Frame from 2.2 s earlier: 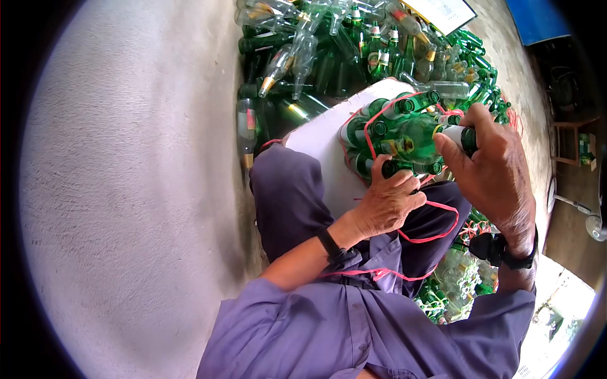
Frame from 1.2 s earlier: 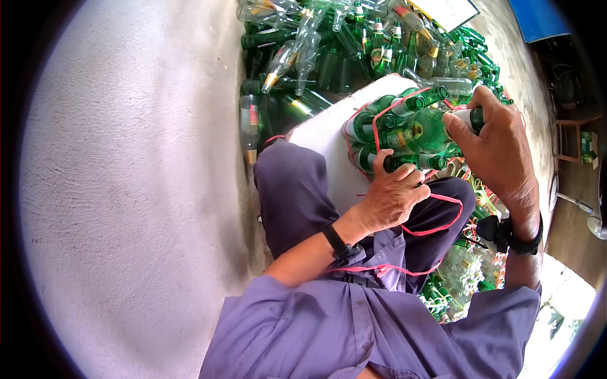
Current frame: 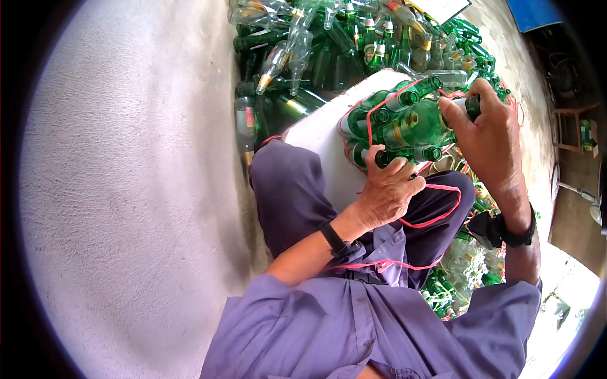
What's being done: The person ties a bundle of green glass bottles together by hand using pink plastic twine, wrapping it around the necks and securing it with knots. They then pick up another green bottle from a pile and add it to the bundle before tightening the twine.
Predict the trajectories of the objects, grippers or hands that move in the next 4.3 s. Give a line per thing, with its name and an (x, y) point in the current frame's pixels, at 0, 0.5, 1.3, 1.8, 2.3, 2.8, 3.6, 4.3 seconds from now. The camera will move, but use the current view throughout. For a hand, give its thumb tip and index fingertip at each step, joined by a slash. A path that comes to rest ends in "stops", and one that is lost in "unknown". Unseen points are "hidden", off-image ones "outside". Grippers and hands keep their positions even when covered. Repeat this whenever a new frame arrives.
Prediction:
green glass bottle with label: (425, 122) (430, 132) (418, 140) (416, 132) (418, 134) (418, 130) (391, 139) (398, 139)
pink plastic twine: (448, 189) (448, 187) (440, 184) (446, 181) (444, 179) (444, 178) (434, 181) (429, 186)
right hand: (447, 101)/(469, 105) (462, 138)/(477, 126) (442, 163)/(464, 156) (438, 140)/(463, 140) (441, 142)/(466, 142) (443, 127)/(458, 128) (392, 142)/(409, 139) (416, 138)/(426, 134)

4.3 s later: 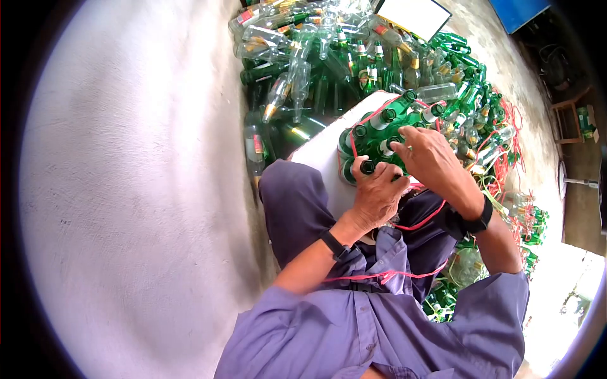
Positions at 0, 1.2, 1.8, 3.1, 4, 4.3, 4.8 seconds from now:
bundle of green glass bottles: (384, 139) (408, 148) (414, 149) (418, 150) (416, 144) stops
pink plastic twine: (417, 188) (408, 192) (400, 196) (398, 206) (396, 211) (405, 208) (418, 199)
left hand: (402, 182)/(405, 182) (401, 192)/(413, 178) (405, 187)/(415, 171) (412, 177)/(414, 162) (407, 170)/(410, 162) (406, 169)/(409, 161) (407, 171)/(406, 165)
right hand: (396, 144)/(406, 140) (408, 202)/(410, 202) (402, 201)/(404, 210) (402, 210)/(404, 219) (402, 215)/(409, 226) (410, 214)/(418, 224) (423, 204)/(432, 212)

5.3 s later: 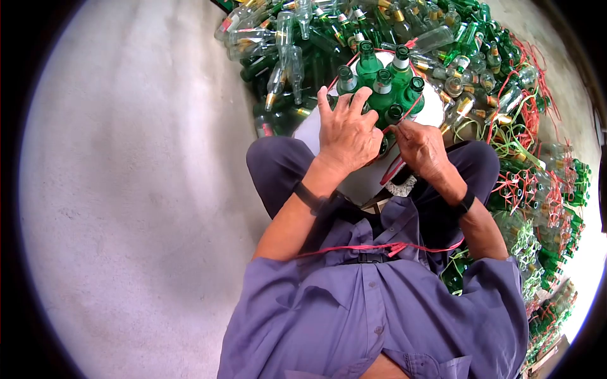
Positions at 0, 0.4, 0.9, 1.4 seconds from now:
pink plastic twine: (390, 130) (392, 130) (402, 123) (397, 117)
right hand: (393, 130)/(406, 135) (395, 131)/(409, 138) (409, 121)/(424, 126) (406, 106)/(422, 108)

